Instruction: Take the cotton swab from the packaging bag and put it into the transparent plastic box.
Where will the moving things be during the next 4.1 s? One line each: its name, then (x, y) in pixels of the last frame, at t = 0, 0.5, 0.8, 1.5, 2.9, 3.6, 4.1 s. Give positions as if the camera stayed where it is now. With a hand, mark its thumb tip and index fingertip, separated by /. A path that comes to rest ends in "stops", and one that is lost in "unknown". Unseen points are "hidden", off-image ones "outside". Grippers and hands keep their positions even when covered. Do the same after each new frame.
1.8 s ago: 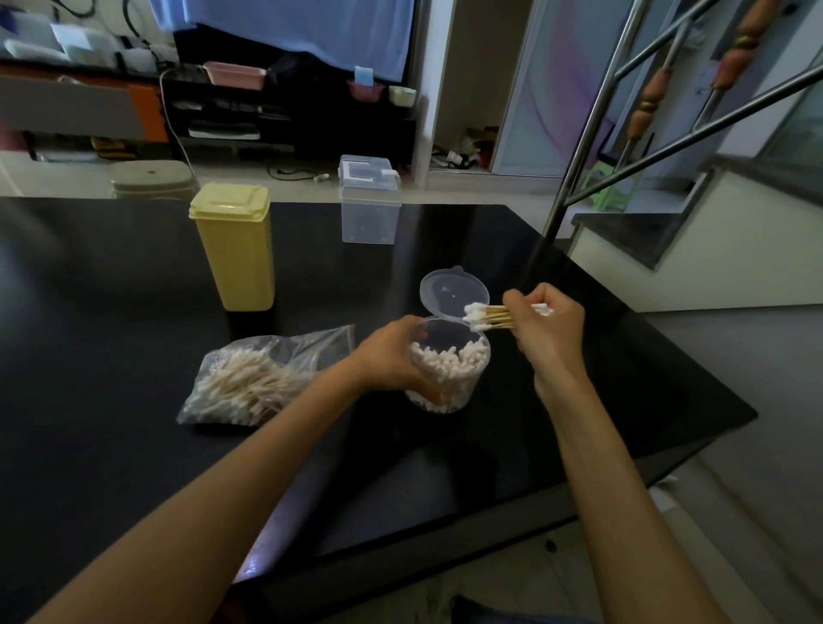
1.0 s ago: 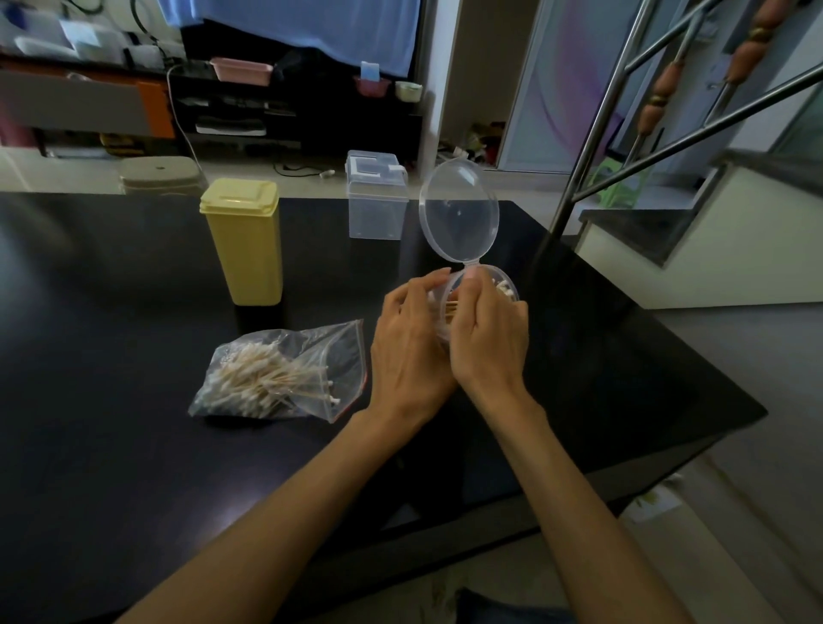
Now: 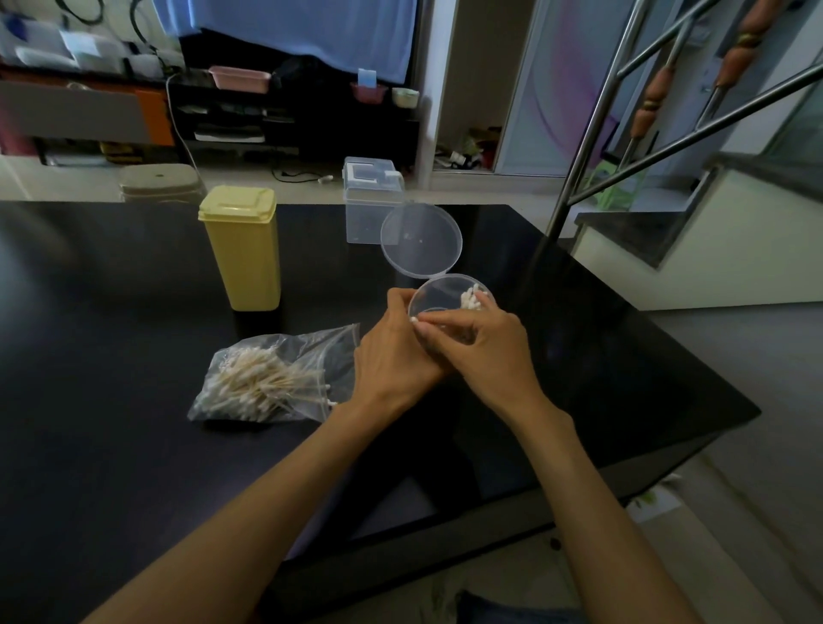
round clear plastic box with hinged lid: (449, 309) (456, 350) (423, 356) stops
clear zip bag of cotton swabs: (275, 377) (275, 377) (275, 377) (270, 390) (275, 406) (292, 412) (291, 414)
left hand: (473, 349)/(427, 295) (482, 389)/(425, 325) (397, 343)/(399, 292) (237, 362)/(230, 367) (282, 423)/(251, 380) (286, 442)/(296, 403) (301, 412)/(302, 395)
right hand: (418, 328)/(418, 310) (495, 318)/(486, 307) (470, 285)/(465, 272) (351, 389)/(340, 404) (341, 411)/(343, 421) (308, 415)/(311, 405) (320, 414)/(327, 411)

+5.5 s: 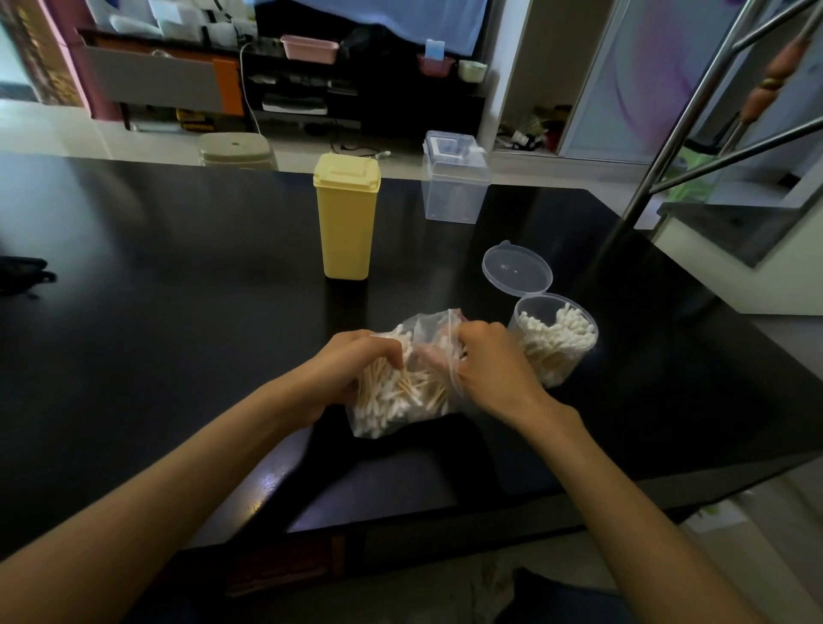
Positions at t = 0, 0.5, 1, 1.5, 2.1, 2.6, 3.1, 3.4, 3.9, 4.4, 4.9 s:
round clear plastic box with hinged lid: (553, 337) (553, 337) (553, 337) (553, 337) (553, 337) (553, 337) (553, 337) (553, 337) (553, 337) (581, 369) (568, 332)
clear zip bag of cotton swabs: (406, 374) (417, 359) (418, 353) (408, 351) (370, 341) stops
bunch of cotton swabs: hidden (455, 338) (473, 331) (492, 315) (515, 296) (589, 294) (604, 287) (618, 295) (630, 301) (612, 313) (579, 311)
left hand: (405, 366)/(407, 361) (410, 360)/(420, 342) (401, 354)/(417, 346) (397, 352)/(401, 344) (462, 229)/(451, 264) (566, 264)/(568, 308) (586, 253)/(590, 279) (598, 277)/(607, 302) (512, 361)/(502, 306) (561, 412)/(542, 344) (591, 372)/(562, 293)
right hand: (416, 341)/(442, 362) (457, 315)/(459, 335) (469, 295)/(486, 321) (498, 283)/(498, 302) (532, 261)/(536, 287) (612, 247)/(607, 280) (613, 264)/(595, 278) (635, 254)/(634, 286) (647, 272)/(645, 292) (623, 283)/(627, 307) (585, 274)/(596, 297)

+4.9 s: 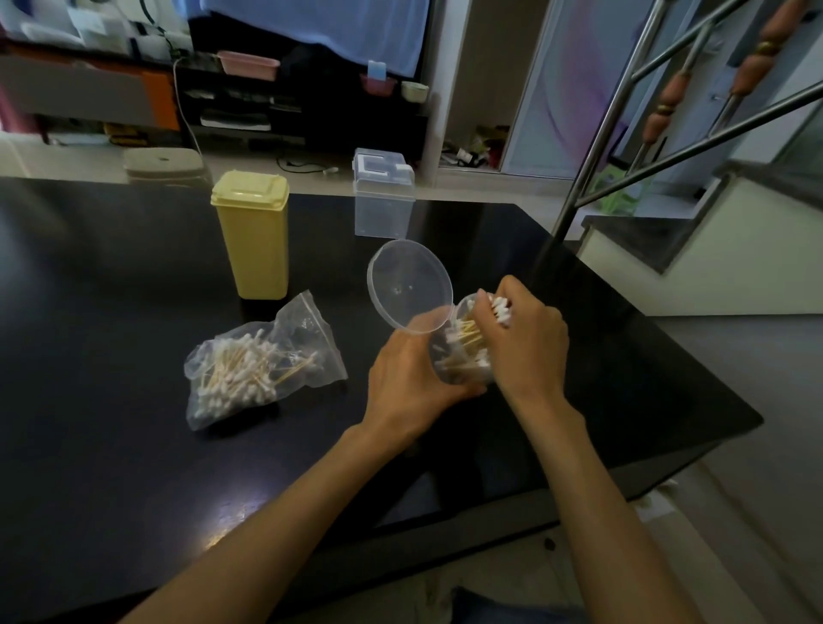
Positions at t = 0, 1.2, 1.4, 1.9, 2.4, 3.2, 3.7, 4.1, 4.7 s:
round clear plastic box with hinged lid: (463, 345) (440, 332) (443, 330) (453, 349) (458, 348) (431, 350) stops
clear zip bag of cotton swabs: (261, 364) (261, 364) (261, 364) (261, 364) (261, 364) (277, 393) (278, 396) (280, 406) (310, 405)
bunch of cotton swabs: (477, 323) (437, 331) (439, 333) (447, 349) hidden hidden hidden hidden hidden
left hand: (492, 383)/(462, 306) (462, 375)/(428, 313) (464, 368)/(433, 308) (472, 395)/(451, 325) (453, 393)/(443, 341) (245, 378)/(271, 348) (260, 376)/(275, 356) (268, 401)/(249, 340) (291, 408)/(289, 394)
right hand: (480, 287)/(492, 309) (437, 328)/(426, 326) (428, 342)/(426, 332) (431, 336)/(435, 333) (483, 291)/(465, 317) (349, 371)/(329, 365) (305, 407)/(324, 409) (305, 422)/(313, 410) (332, 415)/(345, 408)

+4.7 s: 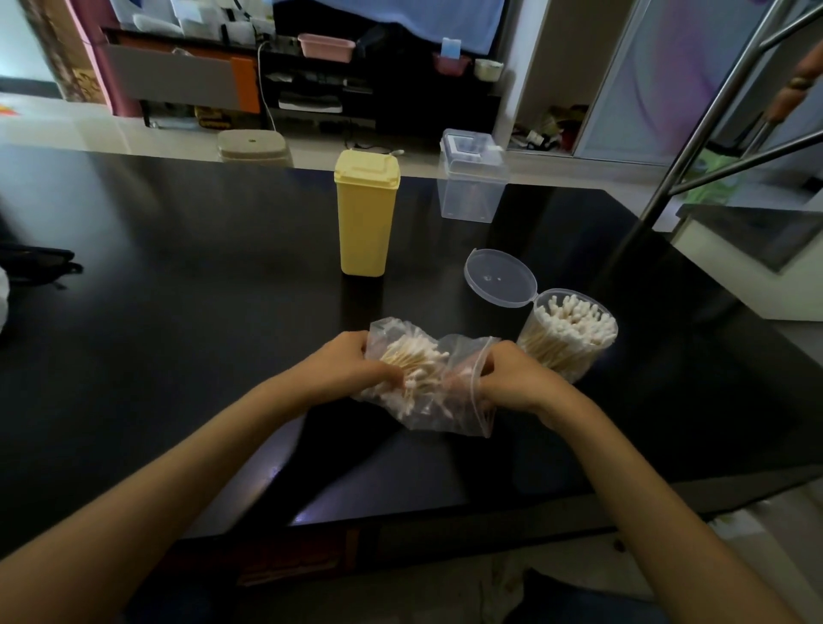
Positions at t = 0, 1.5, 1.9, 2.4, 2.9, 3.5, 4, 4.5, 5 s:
clear zip bag of cotton swabs: (427, 378) (442, 372) (436, 364) (424, 359) (432, 357) (437, 340) (420, 362) (409, 363) (397, 352)
bunch of cotton swabs: hidden hidden hidden (460, 347) (465, 349) (483, 326) (440, 352) (447, 348) (435, 348)
left hand: (406, 380)/(402, 366) (436, 349)/(432, 376) (420, 348)/(422, 360) (410, 332)/(416, 357) (433, 355)/(435, 358) (434, 338)/(437, 341) (453, 367)/(426, 306) (450, 394)/(427, 327) (433, 355)/(412, 352)
right hand: (441, 390)/(449, 385) (442, 362)/(435, 370) (443, 372)/(442, 362) (434, 341)/(440, 342) (459, 336)/(464, 341) (473, 302)/(486, 325) (435, 334)/(431, 349) (438, 323)/(452, 346) (423, 324)/(432, 347)

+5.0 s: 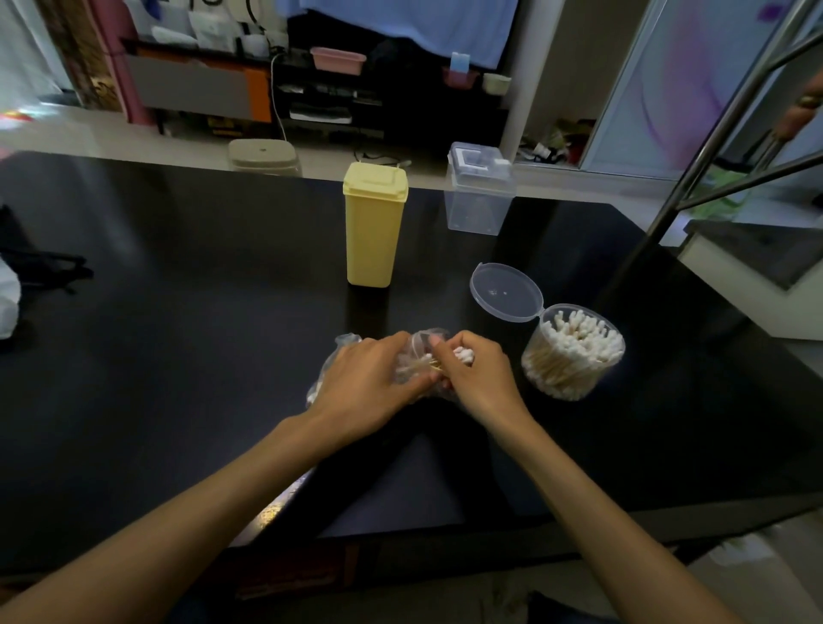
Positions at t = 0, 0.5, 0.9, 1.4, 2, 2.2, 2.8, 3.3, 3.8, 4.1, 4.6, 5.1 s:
clear zip bag of cotton swabs: (401, 365) (416, 349) (415, 371) (419, 360) (410, 369) (410, 366) (401, 358) (383, 365) stops
bunch of cotton swabs: (440, 362) (476, 332) (474, 336) (468, 330) (443, 358) (447, 351) (478, 328) (539, 296) (637, 308) (640, 308) (631, 307) (631, 307)
left hand: (437, 369)/(416, 365) (448, 360)/(432, 339) (430, 353)/(429, 351) (433, 354)/(431, 334) (434, 368)/(426, 339) (433, 379)/(427, 334) (418, 364)/(412, 316) (491, 240)/(498, 293) (616, 262)/(603, 314) (621, 284)/(624, 314) (604, 279)/(610, 305) (601, 273)/(617, 297)
right hand: (428, 337)/(436, 360) (480, 312)/(487, 334) (479, 312)/(485, 331) (476, 317)/(479, 331) (439, 325)/(441, 358) (441, 325)/(452, 356) (480, 314)/(481, 327) (541, 281)/(533, 294) (640, 291)/(630, 306) (643, 295)/(633, 307) (643, 290)/(621, 300) (656, 289)/(643, 307)

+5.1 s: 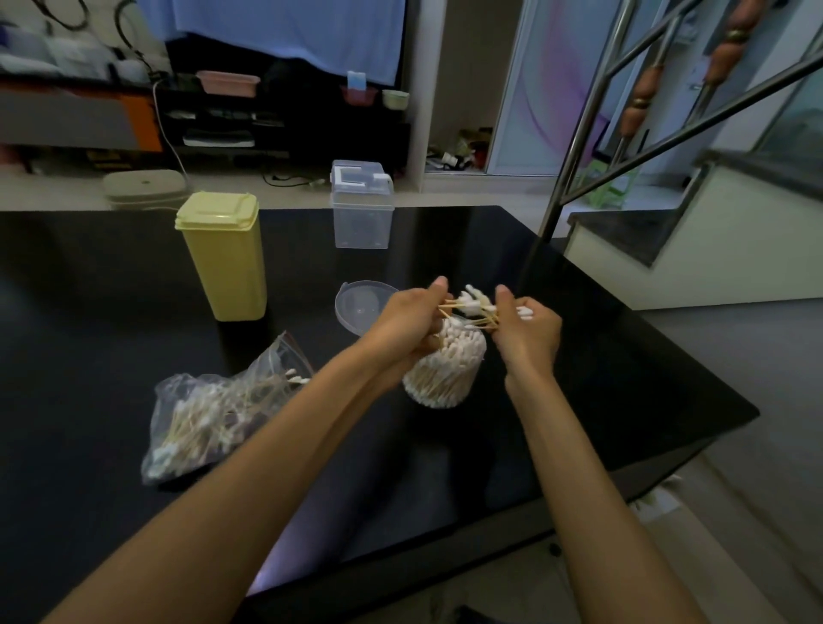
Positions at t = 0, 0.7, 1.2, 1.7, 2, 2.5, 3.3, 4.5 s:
round clear plastic box with hinged lid: (445, 363) (445, 363) (445, 363) (445, 363) (445, 363) (445, 363) (445, 363) (459, 339)
bunch of cotton swabs: (478, 309) (460, 301) (476, 291) (483, 296) (480, 296) (462, 303) (507, 302) (486, 314)
left hand: (444, 280)/(456, 303) (437, 251)/(431, 269) (465, 261)/(460, 278) (460, 271)/(460, 311) (449, 277)/(466, 311) (446, 277)/(462, 308) (399, 402)/(396, 381) (477, 385)/(444, 301)
right hand: (503, 288)/(493, 307) (472, 275)/(448, 279) (491, 258)/(478, 278) (495, 269)/(490, 289) (492, 267)/(488, 291) (465, 270)/(468, 298) (509, 283)/(513, 297) (489, 283)/(498, 297)

